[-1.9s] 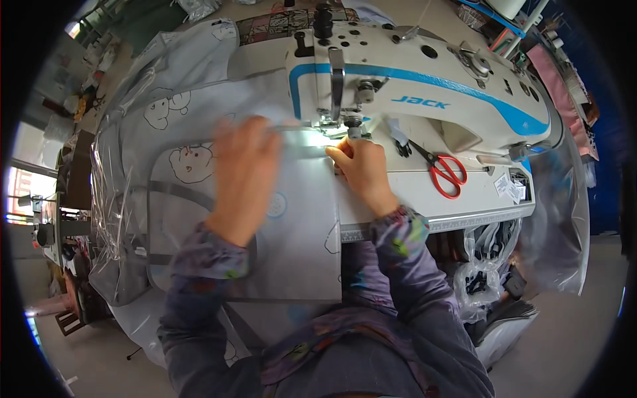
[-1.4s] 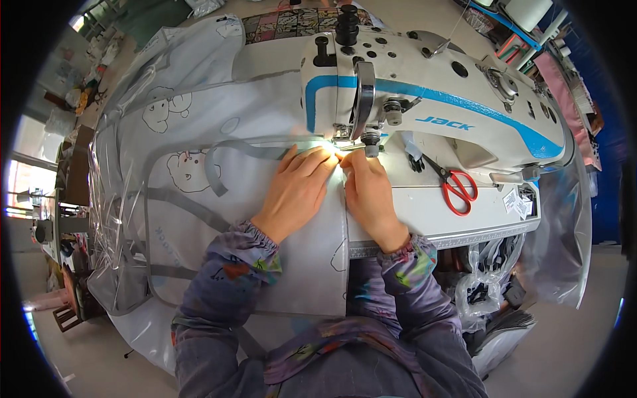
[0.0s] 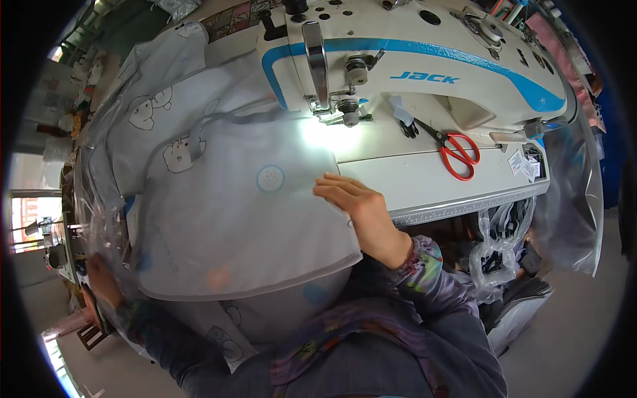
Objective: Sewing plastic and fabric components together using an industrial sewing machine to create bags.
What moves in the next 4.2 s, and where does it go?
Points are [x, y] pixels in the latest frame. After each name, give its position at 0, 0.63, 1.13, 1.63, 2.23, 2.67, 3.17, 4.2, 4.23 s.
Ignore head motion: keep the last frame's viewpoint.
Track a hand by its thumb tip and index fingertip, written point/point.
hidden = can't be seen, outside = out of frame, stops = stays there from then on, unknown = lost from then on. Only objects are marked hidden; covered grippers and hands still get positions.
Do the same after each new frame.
gray bear-print fabric cover with clear plastic panel: [224, 189] [204, 165] [204, 157] [199, 152] [171, 183] [193, 159] [198, 161] [197, 152] [197, 152]
left hand: [96, 254]/[93, 256] [60, 200]/[58, 199] [59, 185]/[58, 183] [156, 65]/[146, 54] [284, 138]/[284, 133] [321, 152]/[319, 143] [322, 155]/[329, 141] [318, 138]/[318, 124] [317, 137]/[318, 123]
right hand: [336, 208]/[318, 187] [341, 197]/[321, 175] [334, 189]/[322, 174] [330, 175]/[324, 154] [339, 138]/[332, 131] [343, 162]/[342, 162] [347, 142]/[356, 137] [347, 140]/[329, 131] [348, 140]/[330, 131]

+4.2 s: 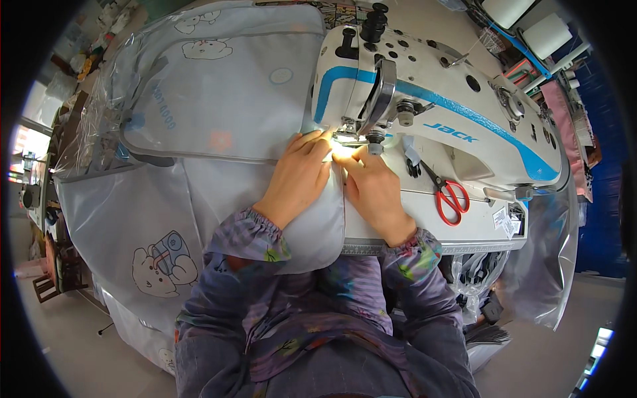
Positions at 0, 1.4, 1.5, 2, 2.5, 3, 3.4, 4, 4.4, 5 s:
gray bear-print fabric cover with clear plastic panel: [209, 149] [193, 144] [192, 147] [190, 144] [188, 136] [171, 211] [174, 207] [204, 211] [204, 208] [206, 196]
left hand: [324, 159]/[328, 145] [266, 231]/[280, 217] [265, 223]/[279, 211] [276, 207]/[290, 189] [308, 190]/[311, 178] [68, 326]/[58, 325] [232, 207]/[238, 192] [298, 267]/[306, 240] [304, 264]/[313, 234] [323, 226]/[329, 195]
right hand: [352, 169]/[339, 156] [358, 177]/[341, 163] [357, 179]/[340, 164] [352, 178]/[335, 163] [331, 222]/[325, 212] [248, 309]/[231, 299] [274, 302]/[261, 300] [347, 240]/[353, 202] [337, 223]/[333, 182] [348, 189]/[336, 154]

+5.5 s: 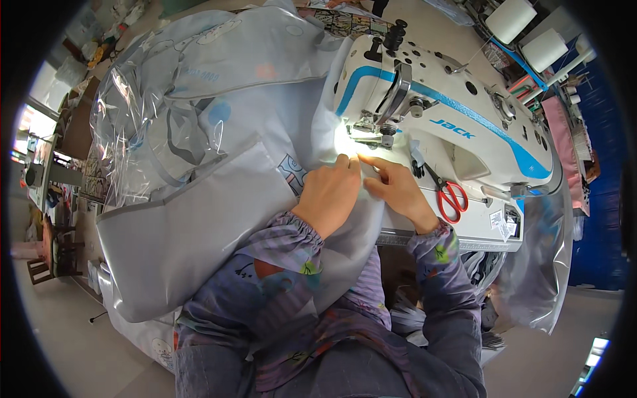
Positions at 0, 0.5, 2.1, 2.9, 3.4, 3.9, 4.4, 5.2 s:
gray bear-print fabric cover with clear plastic panel: [229, 159] [227, 145] [229, 172] [235, 153] [239, 139] [247, 129] [245, 142] [239, 145]
black buckle with gray strap: [417, 165] [417, 165] [417, 165] [417, 165] [417, 165] [417, 165] [406, 172] [362, 182]
left hand: [344, 183]/[345, 170] [320, 149]/[328, 140] [196, 200]/[178, 204] [210, 134]/[199, 131] [217, 93]/[211, 86] [227, 81]/[223, 73] [367, 193]/[371, 186] [361, 177]/[363, 184]
right hand: [368, 182]/[361, 156] [352, 175]/[354, 153] [318, 303]/[312, 282] [324, 283]/[324, 261] [324, 274]/[326, 253] [372, 219]/[377, 207] [408, 173]/[414, 169] [378, 189]/[387, 184]

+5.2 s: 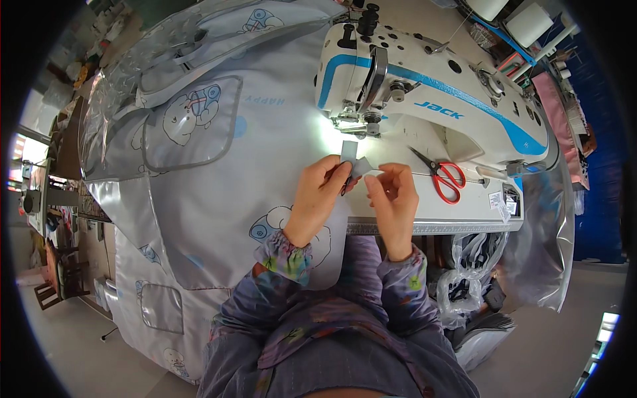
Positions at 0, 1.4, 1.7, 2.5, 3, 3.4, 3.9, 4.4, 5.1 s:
gray bear-print fabric cover with clear plastic panel: [224, 149] [221, 152] [222, 150] [224, 137] [224, 140] [217, 132] [213, 119] [211, 103] [221, 117]
black buckle with gray strap: [351, 173] [307, 146] [300, 143] [299, 116] [287, 50] stops
left hand: [350, 169]/[354, 175] [331, 166]/[335, 151] [342, 182]/[336, 154] [335, 158]/[328, 136] [251, 277]/[265, 262] [242, 257]/[256, 245] [238, 218]/[247, 208] [238, 176]/[245, 168] [303, 204]/[306, 193]
right hand: [369, 179]/[377, 173] [342, 145]/[346, 157] [352, 150]/[354, 143] [357, 150]/[348, 138] [354, 169]/[338, 153] [354, 169]/[336, 153] [355, 165]/[336, 147] [352, 164]/[334, 145] [353, 163]/[335, 141]

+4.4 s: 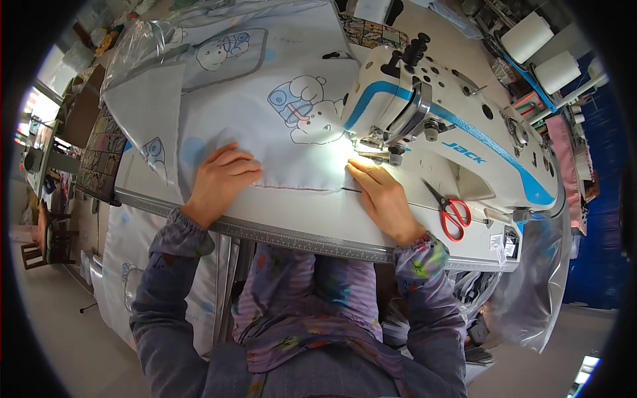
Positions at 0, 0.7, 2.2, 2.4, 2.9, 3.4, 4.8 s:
gray bear-print fabric cover with clear plastic panel: [234, 99] [242, 116] [204, 222] [204, 227] [207, 200] [206, 190] [215, 198]
left hand: [248, 180]/[257, 174] [311, 220]/[315, 210] [104, 316]/[94, 300] [106, 323]/[95, 307] [82, 285]/[82, 276] [91, 268]/[77, 253] [93, 265]/[80, 247]
right hand: [365, 188]/[352, 166] [367, 186]/[353, 162] [356, 187]/[355, 163] [348, 188]/[352, 161] [349, 197]/[354, 167] [349, 195]/[352, 166] [360, 184]/[358, 165]

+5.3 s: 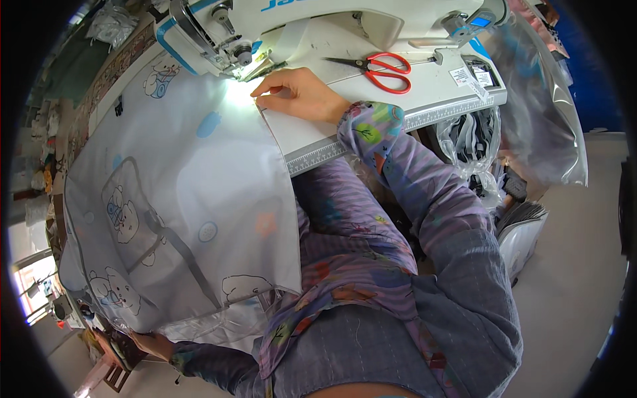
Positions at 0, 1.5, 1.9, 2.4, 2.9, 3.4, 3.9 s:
gray bear-print fabric cover with clear plastic panel: [174, 209] [173, 203] [164, 199] [151, 186] [157, 200] [157, 215] [167, 185]
left hand: [145, 331]/[127, 327] [138, 328]/[128, 325] [133, 322]/[127, 320] [114, 306]/[109, 306] [114, 276]/[107, 277] [124, 276]/[111, 282] [122, 297]/[118, 302]
right hand: [262, 104]/[255, 97] [262, 114]/[258, 103] [264, 129]/[246, 108] [266, 130]/[249, 106] [254, 137]/[236, 125] [235, 301]/[217, 299] [296, 312]/[277, 314]

